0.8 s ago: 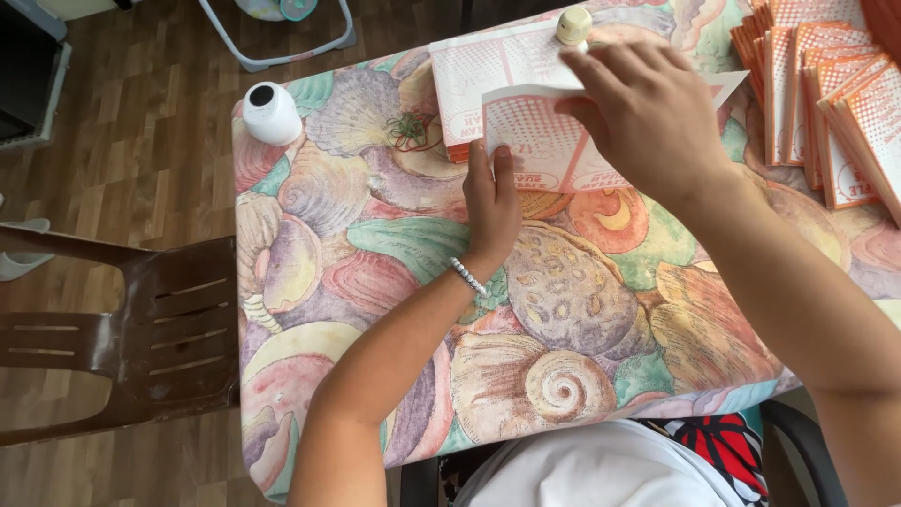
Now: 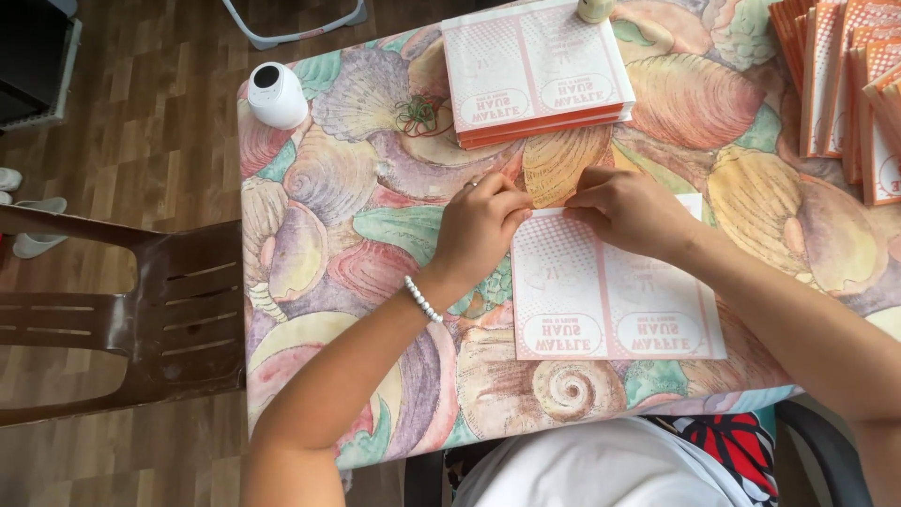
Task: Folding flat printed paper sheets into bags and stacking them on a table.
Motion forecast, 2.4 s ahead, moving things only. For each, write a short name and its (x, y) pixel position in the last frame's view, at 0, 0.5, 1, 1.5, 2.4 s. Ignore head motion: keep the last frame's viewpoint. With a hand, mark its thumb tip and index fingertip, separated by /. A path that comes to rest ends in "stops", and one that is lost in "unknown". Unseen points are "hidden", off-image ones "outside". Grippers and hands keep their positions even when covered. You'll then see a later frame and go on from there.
left hand: (527, 210)/(529, 204) (523, 208)/(529, 210) (528, 210)/(531, 217) (537, 214)/(521, 224) (540, 242)/(553, 210)
right hand: (574, 211)/(568, 205) (574, 204)/(571, 201) (584, 218)/(590, 221) (589, 223)/(578, 222) (598, 222)/(596, 226)

